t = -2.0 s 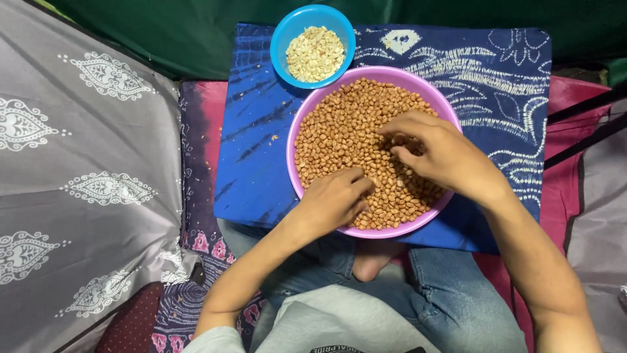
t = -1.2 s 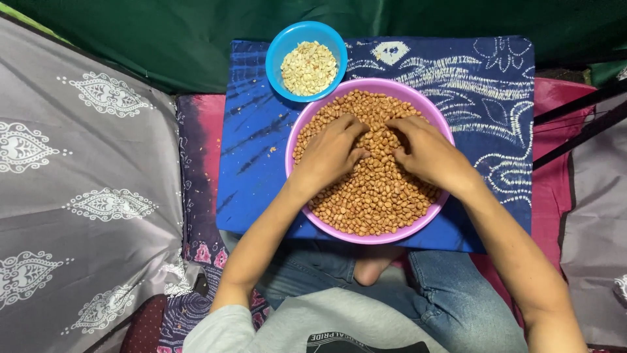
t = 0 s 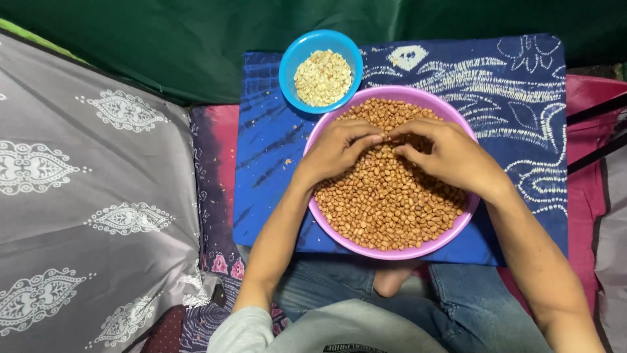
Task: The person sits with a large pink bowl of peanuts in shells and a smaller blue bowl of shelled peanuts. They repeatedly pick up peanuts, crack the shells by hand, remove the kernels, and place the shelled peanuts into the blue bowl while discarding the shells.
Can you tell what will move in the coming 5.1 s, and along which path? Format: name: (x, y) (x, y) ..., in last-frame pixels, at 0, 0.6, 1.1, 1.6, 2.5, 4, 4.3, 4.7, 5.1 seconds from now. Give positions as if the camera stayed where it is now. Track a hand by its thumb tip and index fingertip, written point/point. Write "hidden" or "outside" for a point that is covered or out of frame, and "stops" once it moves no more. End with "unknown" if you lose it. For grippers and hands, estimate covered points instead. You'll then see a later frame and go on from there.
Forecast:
left hand: (377, 139)/(387, 137) (361, 122)/(365, 128) (365, 144)/(370, 141) (366, 149)/(373, 138) (366, 141)/(372, 134) (387, 144)/(390, 138) (382, 141)/(382, 128) (383, 145)/(383, 130) (387, 143)/(385, 135)
right hand: (404, 155)/(394, 137) (399, 158)/(386, 139) (390, 160)/(378, 146) (394, 164)/(390, 156) (392, 168)/(375, 144) (389, 142)/(394, 139) (387, 134)/(391, 124) (384, 137)/(387, 129) (384, 136)/(383, 138)

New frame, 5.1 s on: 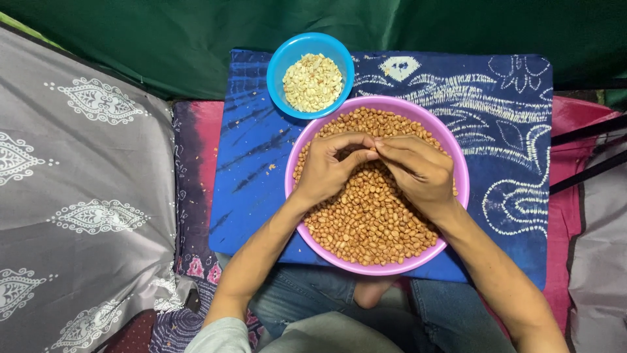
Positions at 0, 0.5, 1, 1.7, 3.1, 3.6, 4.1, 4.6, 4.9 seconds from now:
left hand: (379, 155)/(378, 147) (375, 151)/(375, 139) (376, 148)/(375, 134) (380, 153)/(379, 138) (375, 158)/(374, 149) (374, 156)/(371, 150) (365, 154)/(370, 151) (360, 149)/(368, 129) (366, 171)/(373, 138)
right hand: (376, 148)/(375, 151) (379, 151)/(383, 144) (380, 152)/(382, 147) (381, 154)/(383, 151) (377, 154)/(380, 150) (377, 155)/(374, 153) (389, 153)/(377, 144) (400, 136)/(380, 113) (395, 156)/(374, 138)

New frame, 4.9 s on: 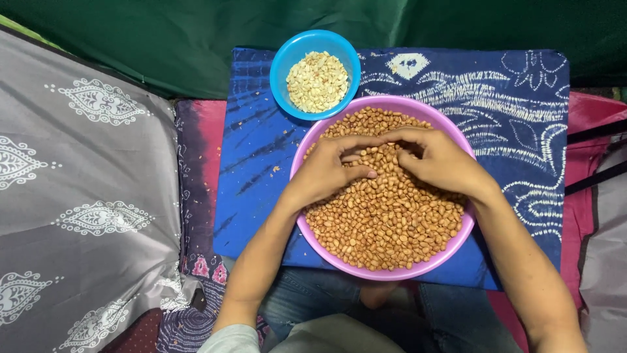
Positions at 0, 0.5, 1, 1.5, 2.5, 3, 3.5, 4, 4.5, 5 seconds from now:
left hand: (373, 177)/(381, 142) (370, 173)/(378, 144) (377, 176)/(383, 145) (375, 167)/(382, 141) (377, 166)/(384, 160) (379, 156)/(387, 155) (380, 158)/(393, 159) (377, 155)/(384, 156) (384, 164)/(387, 153) (383, 166)/(385, 154)
right hand: (403, 160)/(381, 142) (395, 172)/(380, 139) (393, 172)/(381, 135) (391, 168)/(382, 128) (400, 158)/(387, 136) (389, 160)/(390, 150) (386, 166)/(385, 153) (391, 158)/(392, 153) (391, 160)/(402, 134) (388, 161)/(395, 144)

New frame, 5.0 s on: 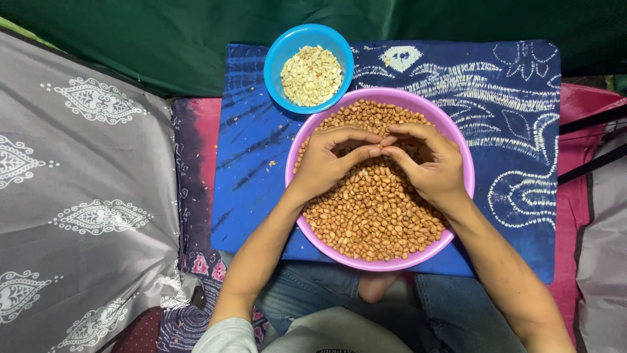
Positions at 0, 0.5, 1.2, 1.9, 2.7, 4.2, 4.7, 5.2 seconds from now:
right hand: (382, 148)/(390, 130) (380, 151)/(381, 145) (382, 145)/(383, 142) (381, 145)/(380, 141) (388, 141)/(383, 137) (385, 152)/(388, 140) (384, 156)/(386, 153) (388, 154)/(393, 151)

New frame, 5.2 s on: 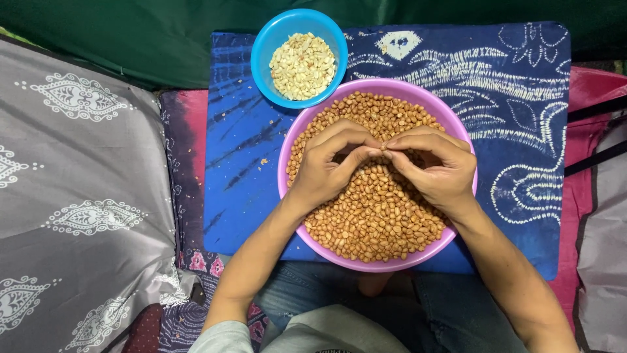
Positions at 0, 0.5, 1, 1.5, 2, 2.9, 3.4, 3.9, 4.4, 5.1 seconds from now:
right hand: (388, 151)/(392, 148) (389, 145)/(390, 146) (382, 145)/(387, 144) (384, 147)/(389, 147) (391, 145)/(394, 146) (380, 147)/(385, 143) (381, 147)/(379, 151) (381, 148)/(385, 148) (384, 142)/(377, 140) (382, 146)/(381, 146)

